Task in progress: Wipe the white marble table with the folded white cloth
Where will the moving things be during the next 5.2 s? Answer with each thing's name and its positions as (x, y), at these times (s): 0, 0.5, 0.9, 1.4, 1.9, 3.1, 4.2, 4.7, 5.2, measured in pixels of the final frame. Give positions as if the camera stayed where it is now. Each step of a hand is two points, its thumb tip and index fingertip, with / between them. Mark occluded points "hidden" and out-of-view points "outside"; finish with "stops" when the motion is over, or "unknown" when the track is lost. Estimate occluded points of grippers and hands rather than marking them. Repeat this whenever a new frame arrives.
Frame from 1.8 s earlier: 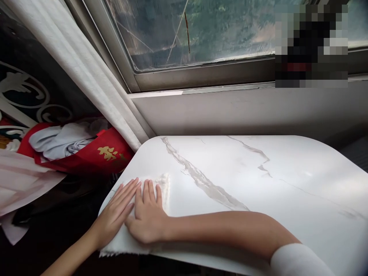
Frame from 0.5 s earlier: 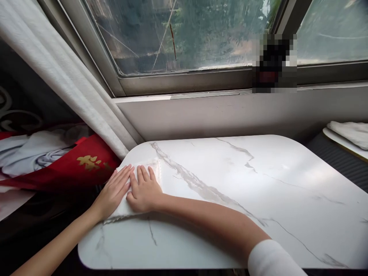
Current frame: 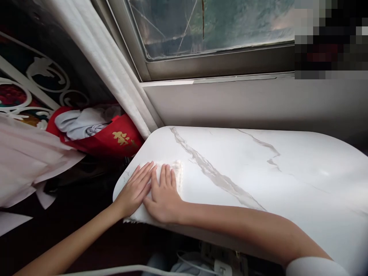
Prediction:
folded white cloth: (155, 190) (183, 139) (189, 135) (200, 172) (219, 206) (237, 153) (269, 154) (270, 142) (305, 203)
left hand: (150, 183)/(158, 167) (179, 135)/(181, 128) (184, 131)/(186, 124) (196, 166)/(198, 152) (214, 199)/(216, 176) (235, 147)/(234, 137) (273, 149)/(266, 138) unknown
right hand: (143, 197)/(153, 169) (180, 133)/(182, 127) (185, 129)/(187, 124) (198, 166)/(198, 153) (212, 199)/(211, 176) (238, 147)/(235, 138) (273, 145)/(265, 137) (278, 136)/(272, 129) (311, 195)/(298, 174)

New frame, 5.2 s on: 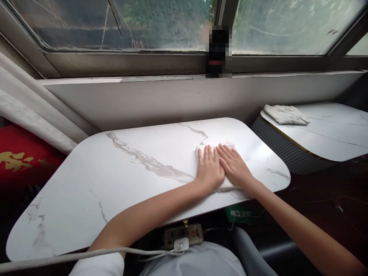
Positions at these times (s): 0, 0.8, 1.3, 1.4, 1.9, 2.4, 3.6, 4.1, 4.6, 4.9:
folded white cloth: (219, 166) (236, 141) (240, 132) (244, 136) (260, 175) (235, 147) (226, 171) (213, 165) (198, 128) (198, 128)
left hand: (222, 163)/(216, 149) (239, 137)/(233, 128) (242, 127)/(236, 121) (246, 131)/(240, 124) (266, 174)/(260, 156) (237, 143)/(234, 133) (231, 168)/(227, 152) (216, 161)/(214, 147) (199, 124)/(198, 118) (198, 123)/(197, 118)
right hand: (220, 159)/(215, 148) (237, 131)/(233, 126) (242, 125)/(238, 120) (246, 128)/(243, 124) (266, 168)/(261, 156) (237, 138)/(235, 131) (229, 163)/(226, 149) (216, 157)/(213, 145) (201, 123)/(200, 118) (201, 122)/(199, 117)

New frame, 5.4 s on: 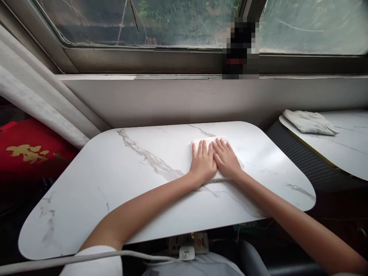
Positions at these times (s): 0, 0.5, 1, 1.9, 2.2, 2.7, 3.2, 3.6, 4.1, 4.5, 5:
folded white cloth: (214, 159) (203, 200) (191, 166) (180, 151) (168, 195) (151, 165) (152, 135) (143, 158) (107, 224) (117, 174) (123, 140)
left hand: (214, 157)/(211, 143) (201, 201)/(202, 177) (190, 158)/(187, 145) (178, 146)/(179, 136) (164, 188)/(168, 168) (147, 158)/(151, 146) (148, 129)/(152, 123) (138, 151)/(142, 141) (99, 209)/(111, 186) (111, 167)/(117, 153) (117, 134)/(123, 127)
right hand: (215, 152)/(212, 142) (202, 195)/(201, 171) (191, 161)/(189, 147) (180, 150)/(180, 137) (163, 203)/(163, 172) (149, 158)/(150, 146) (149, 131)/(152, 123) (138, 154)/(142, 141) (85, 243)/(103, 197) (111, 167)/(116, 154) (117, 135)/(123, 126)

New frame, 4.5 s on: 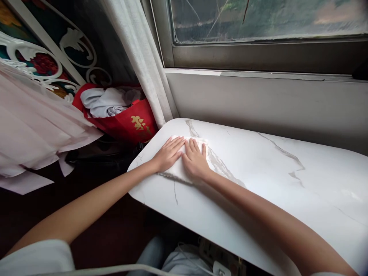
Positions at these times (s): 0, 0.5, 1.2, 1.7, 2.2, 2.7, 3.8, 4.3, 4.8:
folded white cloth: (183, 159) (188, 130) (161, 158) (151, 171) (180, 132) (184, 135) (199, 142) (212, 138) (222, 204)
left hand: (181, 151)/(187, 140) (187, 123)/(191, 118) (158, 151)/(165, 140) (146, 162)/(154, 149) (177, 126)/(182, 121) (182, 129)/(186, 123) (196, 135)/(199, 128) (210, 132)/(212, 125) (218, 193)/(223, 174)
right hand: (184, 152)/(186, 141) (187, 124)/(193, 117) (158, 155)/(164, 141) (144, 167)/(152, 149) (178, 128)/(182, 119) (182, 130)/(187, 122) (198, 137)/(200, 127) (212, 135)/(214, 126) (218, 200)/(217, 174)

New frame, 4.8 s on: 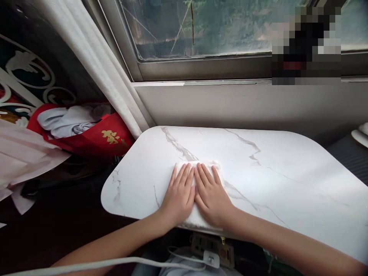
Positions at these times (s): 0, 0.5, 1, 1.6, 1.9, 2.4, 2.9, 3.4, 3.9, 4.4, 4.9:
folded white cloth: (198, 195) (206, 161) (218, 136) (233, 184) (245, 214) (237, 155) (241, 139) (266, 180) (284, 199) (268, 141) (277, 145)
left hand: (193, 186)/(196, 169) (204, 155)/(204, 144) (215, 131)/(217, 126) (231, 177)/(233, 161) (240, 208)/(246, 183) (235, 149)/(234, 139) (240, 134)/(239, 127) (267, 174)/(262, 158) (281, 188)/(274, 171) (268, 133)/(266, 128) (280, 139)/(274, 131)
right hand: (194, 192)/(191, 170) (207, 154)/(204, 143) (219, 132)/(219, 125) (233, 179)/(230, 162) (243, 209)/(236, 183) (238, 150)/(234, 139) (244, 135)/(241, 127) (268, 174)/(262, 157) (281, 188)/(272, 169) (273, 136)/(266, 128) (282, 141)/(275, 132)

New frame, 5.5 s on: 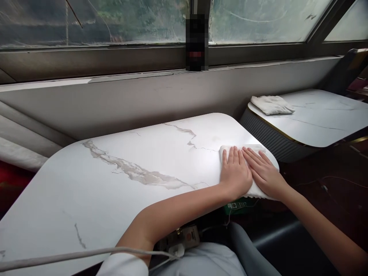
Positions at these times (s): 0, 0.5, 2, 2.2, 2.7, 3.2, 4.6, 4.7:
folded white cloth: (246, 170) (243, 150) (245, 153) (245, 169) (221, 149) (200, 123) (193, 167) (188, 154)
left hand: (249, 165)/(241, 150) (243, 144)/(237, 134) (246, 148)/(239, 137) (247, 165)/(239, 150) (220, 141)/(218, 132) (197, 116)/(196, 112) (190, 156)/(189, 146) (184, 144)/(183, 136)
right hand: (249, 166)/(241, 149) (244, 146)/(236, 134) (246, 149)/(238, 137) (247, 166)/(240, 149) (222, 144)/(215, 133) (201, 119)/(197, 112) (190, 162)/(185, 148) (184, 149)/(181, 137)

